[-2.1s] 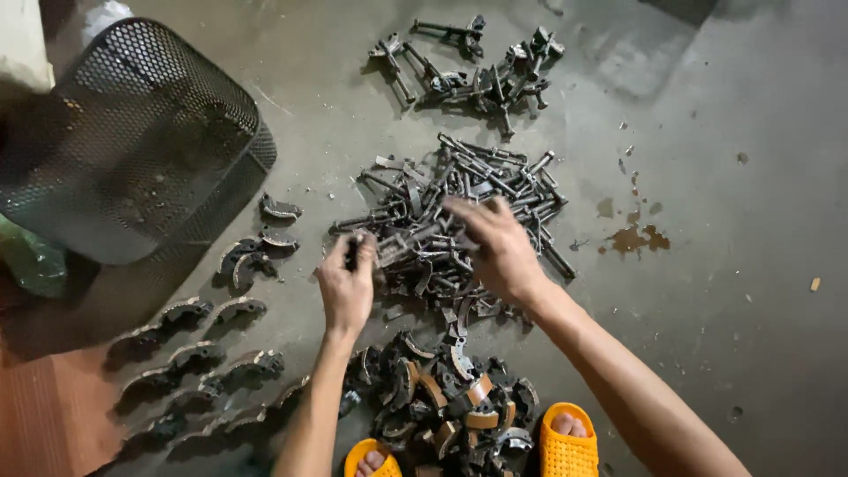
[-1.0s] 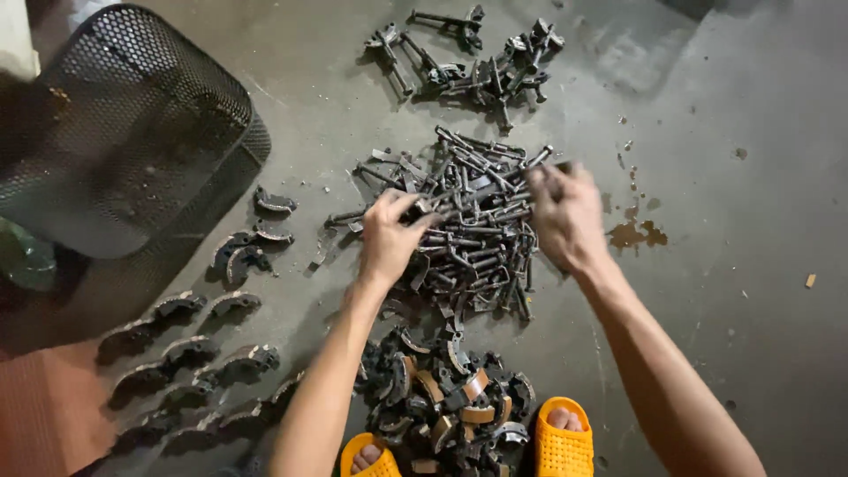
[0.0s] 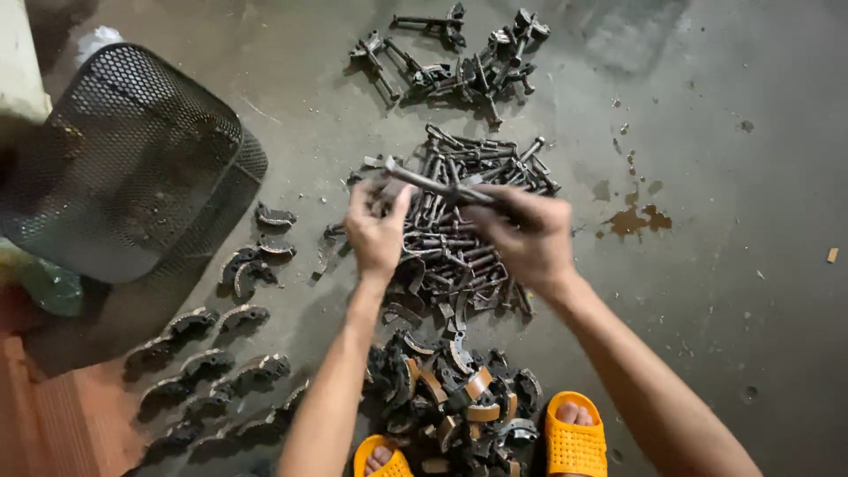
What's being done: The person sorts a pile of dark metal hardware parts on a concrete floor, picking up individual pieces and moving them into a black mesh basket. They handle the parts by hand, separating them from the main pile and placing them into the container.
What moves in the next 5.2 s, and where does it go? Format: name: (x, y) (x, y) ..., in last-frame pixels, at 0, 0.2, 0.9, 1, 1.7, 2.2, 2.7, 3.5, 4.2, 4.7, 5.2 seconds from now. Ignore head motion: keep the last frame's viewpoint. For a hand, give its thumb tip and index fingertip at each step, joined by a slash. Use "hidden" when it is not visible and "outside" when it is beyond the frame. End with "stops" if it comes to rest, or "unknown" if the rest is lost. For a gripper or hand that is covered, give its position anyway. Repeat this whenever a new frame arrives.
dark metal socket wrench: (470, 196) (575, 154) hidden hidden hidden hidden (497, 218) (516, 212) (525, 218) (531, 211) (485, 193)
brake shoe with bolt clamp: (384, 196) (346, 245) hidden hidden hidden hidden hidden hidden hidden hidden hidden
brake shoe with bolt clamp: (421, 73) (421, 73) (421, 73) (421, 73) (409, 96) (369, 211) (408, 255) (400, 216) (391, 236) (388, 209) (395, 204)
brake shoe with bolt clamp: (372, 60) (372, 60) (372, 60) (372, 60) (373, 86) (367, 90) stops
brake shoe with bolt clamp: (458, 83) (458, 83) (458, 83) (458, 83) (451, 120) (445, 116) stops
left hand: (412, 188)/(395, 182) (369, 244)/(354, 241) (390, 157)/(396, 163) (422, 105)/(412, 81) (431, 128)/(406, 122) (387, 217)/(388, 229) (425, 276)/(416, 249) (406, 205)/(396, 211) (393, 224)/(396, 245) (399, 212)/(387, 208) (403, 191)/(409, 215)
right hand: (462, 211)/(468, 199) (536, 146)/(545, 145) (492, 224)/(502, 207) (485, 261)/(508, 213) (500, 217)/(502, 199) (498, 199)/(498, 187) (457, 231)/(459, 230) (450, 224)/(448, 220) (462, 238)/(459, 211) (509, 171)/(519, 208) (487, 221)/(495, 208)

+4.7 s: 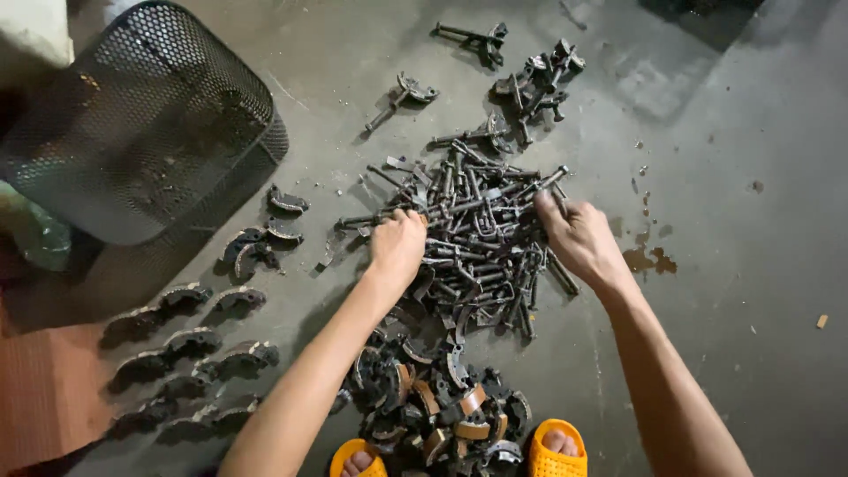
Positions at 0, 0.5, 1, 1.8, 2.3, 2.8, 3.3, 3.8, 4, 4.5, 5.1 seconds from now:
dark metal socket wrench: (556, 245) (524, 221) (495, 239) (479, 225) (492, 216) (494, 254) (513, 291) (517, 220) (561, 246) (535, 271) (550, 279)
brake shoe with bolt clamp: (413, 223) (429, 217) (435, 226) (432, 232) (432, 231) (430, 231) (432, 235) (425, 220) (407, 267) (380, 307) hidden
brake shoe with bolt clamp: (404, 98) (404, 98) (404, 98) (404, 98) (404, 98) (404, 98) (404, 98) (404, 98) (404, 98) (404, 98) (422, 115)
left hand: (418, 226)/(407, 220) (431, 206)/(433, 231) (434, 221)/(435, 244) (427, 228)/(434, 245) (424, 235)/(436, 243) (425, 239)/(430, 236) (422, 245)/(433, 253) (416, 233)/(425, 237) (404, 281)/(409, 292) (391, 318)/(389, 310) (395, 150)/(391, 149)
right hand: (541, 202)/(544, 240) (522, 250)/(532, 238) (487, 259)/(501, 248) (472, 248)/(489, 253) (485, 244)/(500, 265) (505, 287)/(499, 297) (510, 300)/(508, 293) (518, 229)/(517, 233) (534, 203)/(535, 199) (510, 275)/(524, 232) (516, 262)/(525, 252)

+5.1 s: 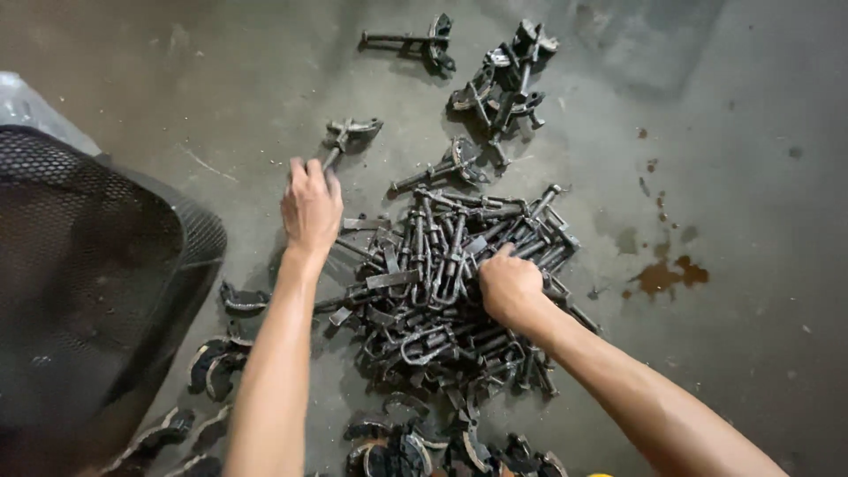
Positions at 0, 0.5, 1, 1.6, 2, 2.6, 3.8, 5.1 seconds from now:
dark metal socket wrench: (543, 294) (548, 277) (500, 334) (507, 302) (549, 300) (554, 294) (485, 327) (461, 299)
brake shoe with bolt clamp: (343, 140) (331, 316) (354, 417) (398, 389) (409, 386) (363, 375) (378, 319) (380, 362)
left hand: (328, 176)/(323, 175) (361, 273)/(342, 270) (338, 338)/(345, 357) (408, 355)/(391, 342) (418, 348)/(389, 319) (363, 335)/(369, 329) (396, 283)/(404, 306) (383, 313)/(401, 336)
right hand: (500, 280)/(509, 262) (513, 265)/(516, 247) (412, 294)/(416, 299) (455, 322)/(459, 311) (458, 300)/(460, 287) (491, 262)/(487, 252) (485, 358)/(506, 355) (470, 330)/(469, 304)

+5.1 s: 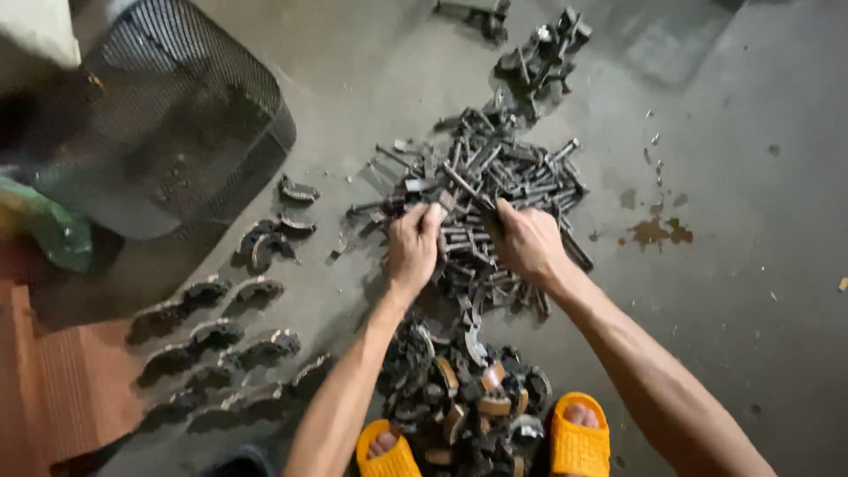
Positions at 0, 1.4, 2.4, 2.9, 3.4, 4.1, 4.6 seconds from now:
dark metal socket wrench: (493, 212) (558, 226) (554, 246) (546, 224) (507, 229) (519, 231) (518, 233)
brake shoe with bolt clamp: (439, 205) (408, 285) hidden hidden hidden hidden hidden
brake shoe with bolt clamp: (485, 117) (485, 117) (489, 107) (398, 234) (409, 250) (378, 239) (406, 242)
left hand: (432, 205)/(440, 234) (419, 298)/(415, 285) (489, 103)/(480, 115) (389, 210)/(392, 217) (416, 255)/(409, 246) (363, 231)/(376, 234) (406, 237)/(402, 223)
right hand: (496, 240)/(498, 217) (531, 220)/(538, 181) (511, 226)/(525, 199) (522, 221)/(529, 209) (464, 241)/(463, 242) (458, 234)/(454, 231) (462, 243)/(461, 245)

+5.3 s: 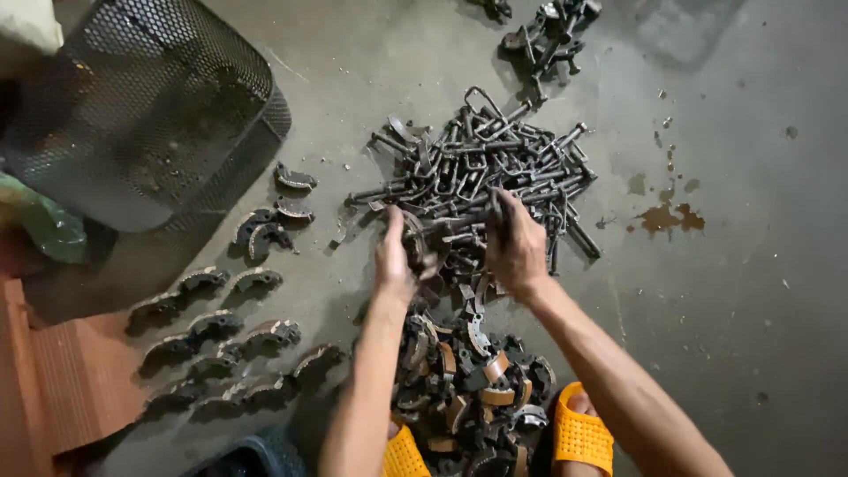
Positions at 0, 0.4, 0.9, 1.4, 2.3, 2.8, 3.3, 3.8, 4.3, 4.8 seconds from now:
dark metal socket wrench: (504, 223) (519, 227) (523, 235) (519, 230) (558, 210) (522, 200) (503, 213) (548, 205) (555, 226) (562, 246)
brake shoe with bolt clamp: (421, 244) (421, 248) (419, 265) (425, 237) (415, 199) (421, 187) (435, 193) (382, 339) hidden hidden
brake shoe with bolt clamp: (519, 46) (519, 46) (519, 46) (519, 46) (519, 46) (519, 46) (519, 46) (519, 46) (519, 46) (509, 90)
left hand: (392, 206)/(430, 227) (392, 218)/(411, 236) (411, 231)/(407, 253) (438, 234)/(429, 237) (426, 201)/(404, 200) (412, 182)/(421, 199) (426, 199)/(440, 206) (384, 371)/(382, 339) (480, 154)/(468, 153) (485, 103)/(487, 85)
right hand: (492, 214)/(495, 193) (505, 235)/(503, 228) (514, 245)/(504, 243) (492, 235)/(479, 229) (560, 217)/(563, 210) (519, 224)/(526, 211) (488, 231)/(497, 221) (515, 213)/(543, 177) (491, 258)/(519, 234) (522, 235)/(528, 201)

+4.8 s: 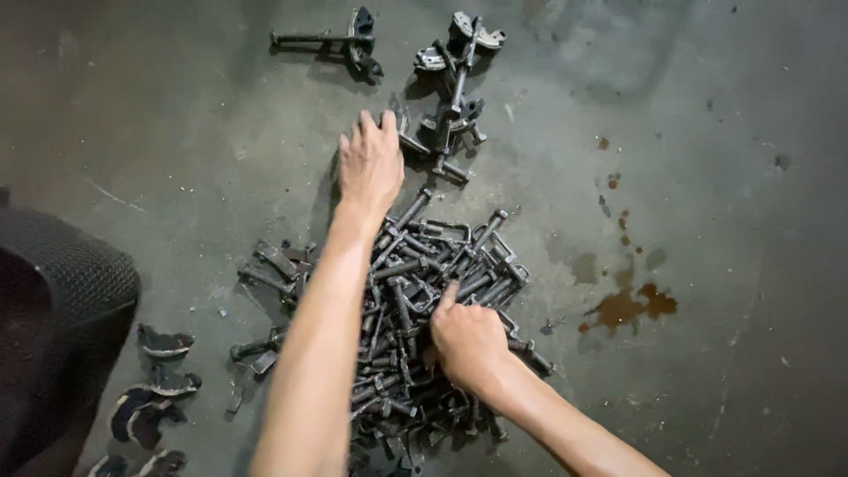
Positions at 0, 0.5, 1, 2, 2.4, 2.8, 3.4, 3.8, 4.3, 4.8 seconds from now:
dark metal socket wrench: (506, 342) (483, 345) (468, 325) (430, 397) (428, 393) (430, 394) (431, 407) (434, 435) stops
brake shoe with bolt clamp: (408, 135) (224, 420) outside outside outside outside outside outside outside outside
left hand: (387, 141)/(384, 115) (301, 309)/(267, 308) (239, 448)/(274, 449) outside/(275, 460) (224, 453)/(262, 438) outside/(271, 464) (277, 470)/(284, 447) outside outside (323, 457)/(298, 438)
right hand: (455, 332)/(459, 278) (462, 334)/(464, 287) (430, 324)/(438, 319) (374, 417)/(381, 406) (378, 417)/(377, 404) (377, 414)/(384, 397) (389, 428)/(388, 408) (388, 440)/(392, 433) (385, 469)/(401, 452) (396, 462)/(393, 438)

